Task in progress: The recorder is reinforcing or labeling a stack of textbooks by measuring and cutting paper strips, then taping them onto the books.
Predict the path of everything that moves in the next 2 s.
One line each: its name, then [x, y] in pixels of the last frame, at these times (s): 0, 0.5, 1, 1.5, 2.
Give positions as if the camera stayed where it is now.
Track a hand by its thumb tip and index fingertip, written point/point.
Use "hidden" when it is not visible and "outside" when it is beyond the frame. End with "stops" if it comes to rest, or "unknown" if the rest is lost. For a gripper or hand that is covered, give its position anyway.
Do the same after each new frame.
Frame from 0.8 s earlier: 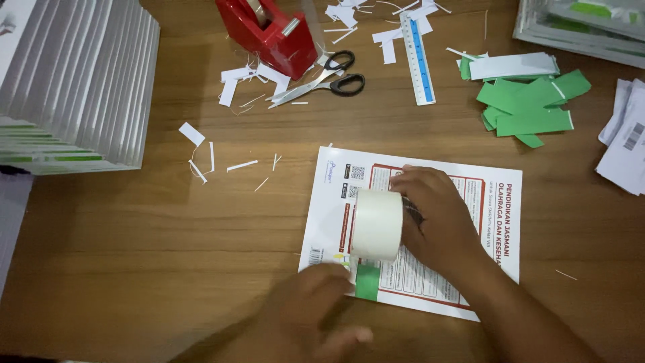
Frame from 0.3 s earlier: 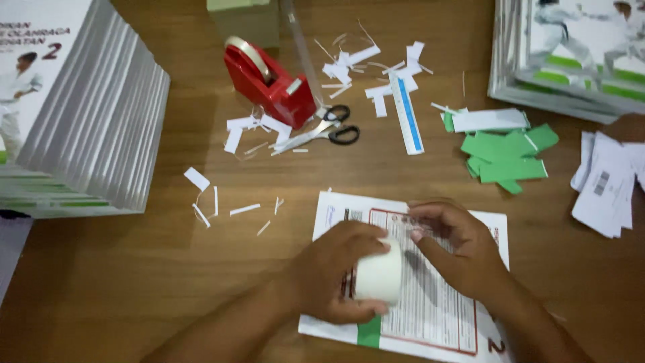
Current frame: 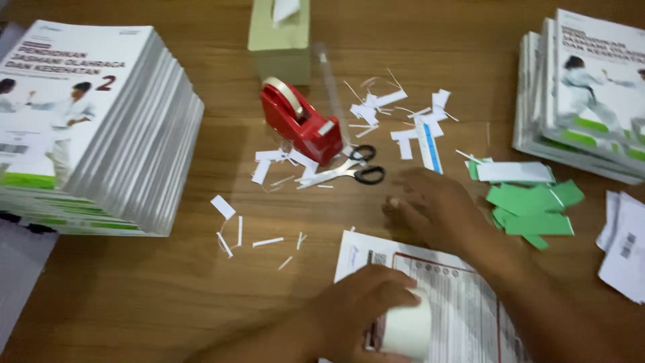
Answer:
black-handled scissors: [346, 170] [347, 174] [337, 190] [332, 189] [356, 193]
left hand: [403, 361]/[412, 303] [385, 320]/[405, 305] [382, 324]/[404, 304] [379, 326]/[406, 306] outside/[401, 306]
right hand: [399, 206]/[398, 185] [378, 185]/[369, 167] [349, 199]/[339, 190] [344, 196]/[331, 191] [379, 209]/[378, 193]

